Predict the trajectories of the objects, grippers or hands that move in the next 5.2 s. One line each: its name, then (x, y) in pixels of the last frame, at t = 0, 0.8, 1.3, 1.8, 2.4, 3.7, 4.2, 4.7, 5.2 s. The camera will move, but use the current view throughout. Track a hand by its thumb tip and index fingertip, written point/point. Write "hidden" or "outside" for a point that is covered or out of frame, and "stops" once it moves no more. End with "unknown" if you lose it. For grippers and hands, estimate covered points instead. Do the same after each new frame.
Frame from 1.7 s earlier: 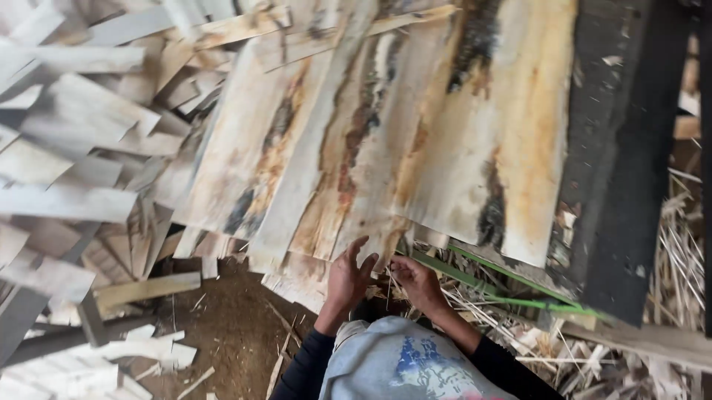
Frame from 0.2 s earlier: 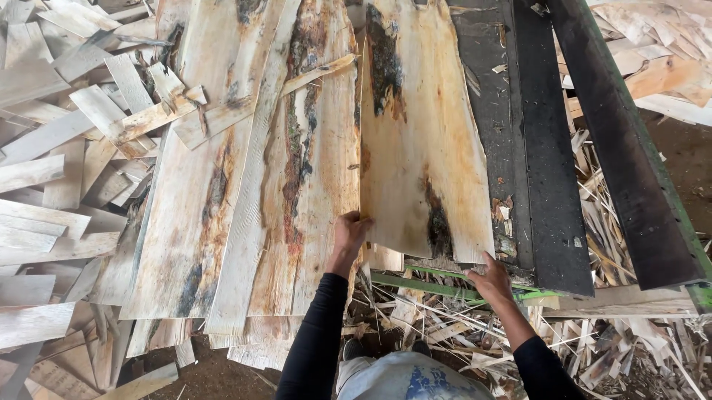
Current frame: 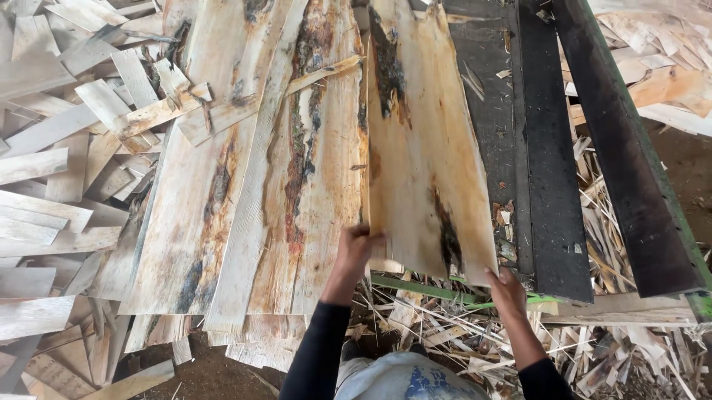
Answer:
wide yellowish veneer sheet with two dark bark patches: (423, 142) (423, 173) (528, 199) (557, 221) (544, 210) (561, 205) (581, 192) (573, 173) (568, 167)
green cutter blade lever with black handle: (625, 156) (625, 156) (625, 156) (625, 156) (625, 156) (625, 156) (625, 156) (675, 213) (648, 219)
left hand: (382, 233)/(382, 232) (361, 290)/(358, 286) (400, 319)/(399, 314) (427, 343)/(428, 336) (425, 348)/(425, 343) (469, 345)/(465, 345) (482, 299)/(482, 294) (483, 270)/(483, 269) (465, 261)/(451, 244)
right hand: (486, 269)/(504, 266) (475, 300)/(491, 289) (552, 344)/(549, 335) (556, 364)/(551, 363) (554, 385)/(542, 373) (573, 342)/(562, 336) (650, 325)/(626, 333) (649, 361)/(649, 331) (628, 353)/(643, 320)

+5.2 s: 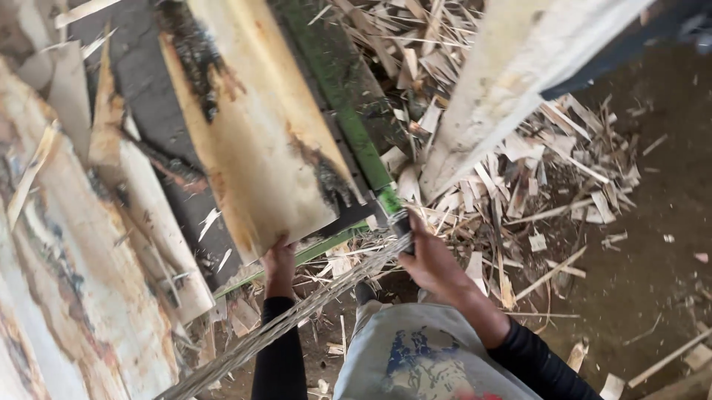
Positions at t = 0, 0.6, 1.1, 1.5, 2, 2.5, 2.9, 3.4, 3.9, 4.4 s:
wide yellowish veneer sheet with two dark bark patches: (254, 106) (269, 112) (257, 117) (265, 113) (286, 151) (287, 135) (276, 132) (264, 135) (252, 158) (244, 169)
green cutter blade lever with black handle: (345, 111) (346, 106) (342, 104) (335, 94) (330, 97) (338, 101) (334, 101) (320, 99) (290, 133) (283, 138)
left hand: (284, 233)/(269, 222) (298, 233)/(285, 225) (300, 231)/(301, 223) (301, 236)/(299, 227) (332, 316)/(331, 306) (334, 276)/(327, 270) (317, 276)/(305, 265) (313, 276)/(309, 268) (301, 275)/(304, 268) (294, 272)/(298, 267)
right hand: (402, 256)/(412, 206) (418, 251)/(401, 218) (413, 253)/(417, 225) (412, 257)/(417, 227) (408, 261)/(404, 225) (410, 260)/(403, 231) (397, 270)/(403, 217) (387, 279)/(396, 222) (371, 274)/(364, 241) (365, 271)/(369, 247)

